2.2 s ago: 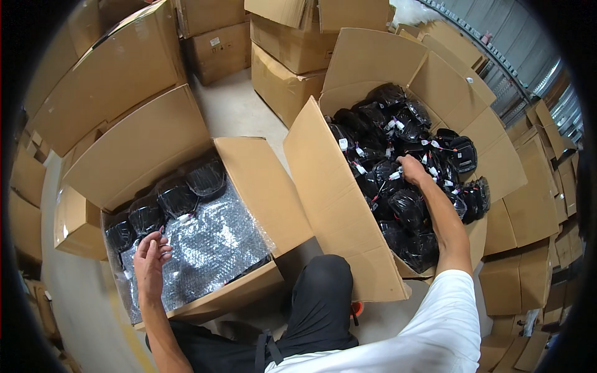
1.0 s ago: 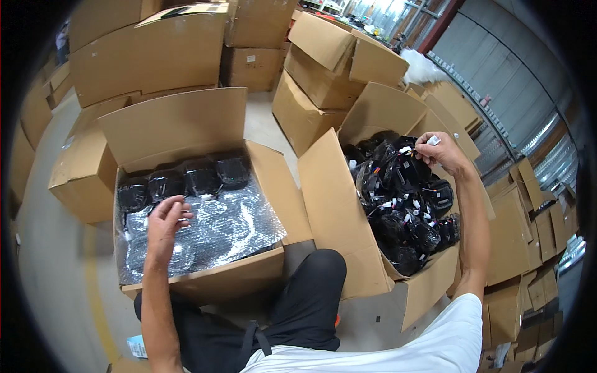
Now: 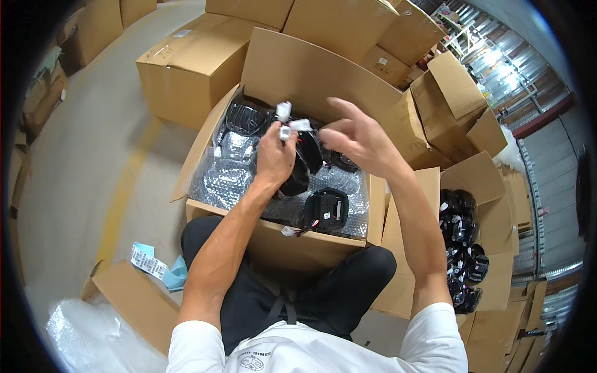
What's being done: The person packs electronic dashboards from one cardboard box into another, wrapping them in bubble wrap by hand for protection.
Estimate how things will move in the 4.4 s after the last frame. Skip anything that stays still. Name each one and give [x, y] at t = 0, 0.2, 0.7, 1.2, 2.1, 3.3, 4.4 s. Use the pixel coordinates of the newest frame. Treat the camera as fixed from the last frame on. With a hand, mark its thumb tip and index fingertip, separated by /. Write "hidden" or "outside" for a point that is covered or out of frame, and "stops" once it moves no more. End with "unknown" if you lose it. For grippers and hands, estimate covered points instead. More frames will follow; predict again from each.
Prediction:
black plastic-wrapped dashboard: [326, 209] [326, 209] [333, 221] [329, 190] [235, 144] [238, 151] [238, 151]
black plastic-wrapped dashboard: [308, 152] [277, 119] [185, 113] [159, 125] [148, 129] [279, 144] [278, 163]
black plastic-wrapped dashboard: [294, 173] [268, 148] [194, 143] [177, 153] [168, 155] [210, 169] [217, 163]
black plastic-wrapped dashboard: [292, 161] [260, 163] [196, 169] [173, 183] [162, 184] [191, 196] [201, 195]
left hand: [293, 131]/[292, 127] [245, 104]/[248, 102] [142, 120]/[157, 112] [120, 134]/[135, 126] [116, 138]/[127, 129] [179, 123]/[189, 119] [171, 120]/[192, 117]
right hand: [324, 142]/[326, 110] [312, 196]/[328, 169] [325, 200]/[342, 195] [341, 181]/[343, 176] [244, 152]/[261, 139] [291, 143]/[297, 144] [279, 167]/[304, 141]

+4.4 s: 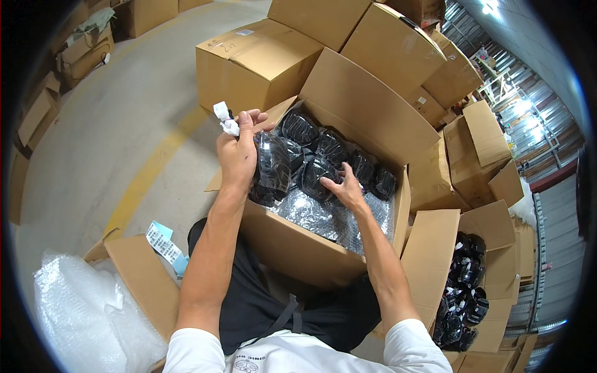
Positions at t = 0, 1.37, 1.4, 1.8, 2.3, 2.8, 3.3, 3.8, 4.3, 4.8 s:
black plastic-wrapped dashboard: [272, 164] [358, 184] [353, 194] [345, 193] [350, 192] stops
black plastic-wrapped dashboard: [261, 189] [286, 202] [285, 200] [318, 182] [349, 203] [367, 204] [376, 212] stops
left hand: [242, 112]/[258, 115] [315, 143]/[314, 142] [312, 136]/[313, 138] [274, 117]/[298, 118] [376, 244]/[385, 228] [365, 214]/[370, 178] [335, 265]/[336, 249] [339, 269]/[339, 256] [336, 266]/[335, 252] [338, 264]/[338, 251]
right hand: [320, 181]/[344, 163] [371, 170]/[364, 171] [366, 177]/[364, 178] [354, 185]/[358, 177] [358, 197]/[349, 204] [376, 211]/[382, 207] [452, 229]/[458, 225] [467, 265]/[469, 265] [457, 271]/[456, 272] [489, 272]/[487, 269]

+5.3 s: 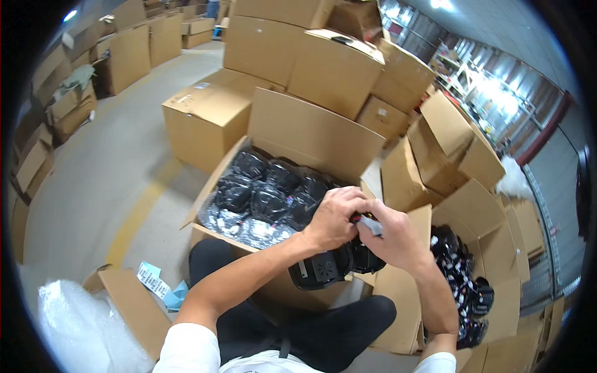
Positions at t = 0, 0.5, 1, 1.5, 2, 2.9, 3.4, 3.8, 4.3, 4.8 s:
black plastic-wrapped dashboard: [367, 254] [317, 218] [269, 183] [288, 177] [244, 212] [229, 222] [228, 213] [226, 214] stops
black plastic-wrapped dashboard: [340, 261] [278, 229] [260, 211] [250, 232] [175, 173] [157, 177] [170, 174] [213, 193] [253, 198] [263, 229]
black plastic-wrapped dashboard: [315, 268] [252, 248] [238, 240] [225, 250] [188, 208] [172, 212] [184, 208] [196, 230] [209, 238] [180, 202]
left hand: [360, 223]/[369, 206] [297, 200]/[298, 205] [263, 177]/[271, 178] [260, 193]/[269, 193] [131, 162]/[141, 153] [114, 173]/[126, 162] [125, 169]/[136, 159] [171, 164]/[191, 156] [226, 199]/[228, 170] [165, 156]/[171, 154]
right hand: [364, 226]/[364, 212] [293, 188]/[296, 164] [305, 168]/[299, 176] [316, 161]/[290, 164] [249, 202]/[259, 192] [238, 211]/[251, 210] [232, 226]/[242, 208] [246, 186]/[227, 198] [271, 185]/[261, 186] [270, 221]/[284, 214]

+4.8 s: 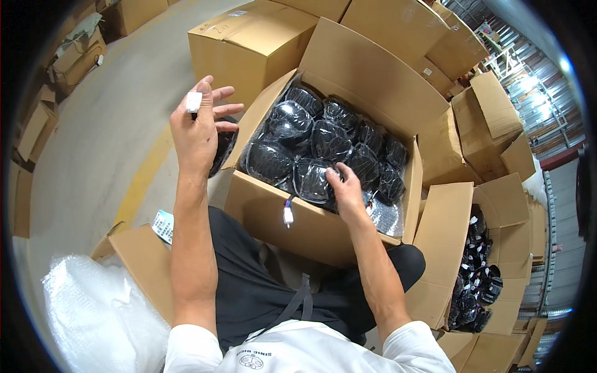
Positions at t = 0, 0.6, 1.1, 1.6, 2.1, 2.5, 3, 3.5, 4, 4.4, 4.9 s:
black plastic-wrapped dashboard: [223, 145] [286, 168] [353, 197] stops
black plastic-wrapped dashboard: hidden hidden hidden hidden [461, 286] [469, 217] [391, 215] [384, 213] [391, 214] stops
left hand: [209, 81]/[214, 80] [232, 92]/[266, 82] [356, 184]/[352, 167] [335, 223]/[345, 206] [346, 217]/[354, 200] [404, 229]/[409, 201] [384, 184]/[378, 199] [358, 169]/[352, 164] [321, 216]/[335, 196] [334, 206]/[353, 195] [241, 137]/[230, 145]
right hand: [324, 171]/[335, 163] [324, 182]/[290, 186] [362, 191]/[364, 187] [426, 229]/[434, 219] [465, 281]/[467, 284] [460, 234]/[477, 222] [412, 215]/[406, 198] [377, 231]/[396, 204] [362, 232]/[363, 230] [349, 228]/[354, 226] [393, 199]/[399, 200]

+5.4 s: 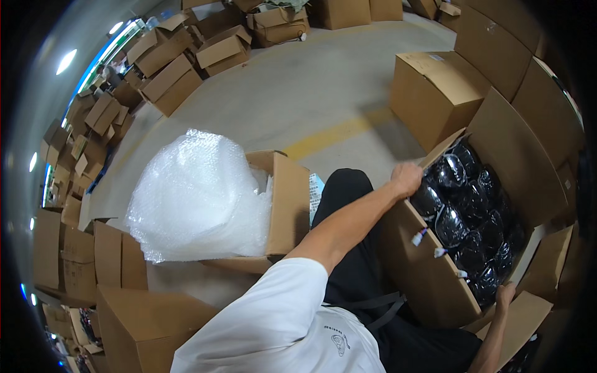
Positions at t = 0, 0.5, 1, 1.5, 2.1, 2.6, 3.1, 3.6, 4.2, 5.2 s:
bubble wrap sheet: [194, 191] [190, 187] [193, 181] [231, 110] [270, 83] [440, 202] [460, 225] [504, 189] [478, 195] [496, 186]
left hand: [413, 177]/[412, 179] [230, 174]/[225, 171] [173, 148]/[173, 148] [168, 40]/[172, 47] outside [405, 90]/[392, 40] [430, 112]/[428, 110] [494, 114]/[497, 111] [476, 136]/[477, 132] [477, 157]/[478, 141]
right hand: [502, 285]/[504, 283] [500, 283]/[505, 282] [501, 284]/[504, 281] [471, 248]/[497, 220] [369, 106]/[359, 91] [460, 106]/[465, 101] [530, 250]/[532, 249] [553, 213]/[554, 212] [526, 208]/[527, 206] [521, 218]/[530, 216]

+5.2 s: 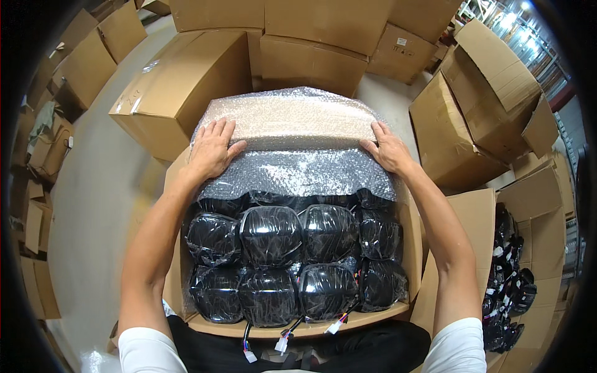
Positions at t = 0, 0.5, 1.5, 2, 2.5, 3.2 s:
bubble wrap sheet: [297, 147] [298, 149] [309, 124] stops
left hand: [244, 141]/[233, 120] [235, 118]/[229, 114] [203, 147]/[204, 126] [181, 223]/[179, 198] [186, 235]/[185, 213] [210, 242]/[200, 216]
right hand: [365, 142]/[378, 124] [346, 122]/[349, 123] [504, 291]/[515, 281] [495, 305]/[498, 291] [498, 296]/[499, 292] [505, 308]/[509, 299]

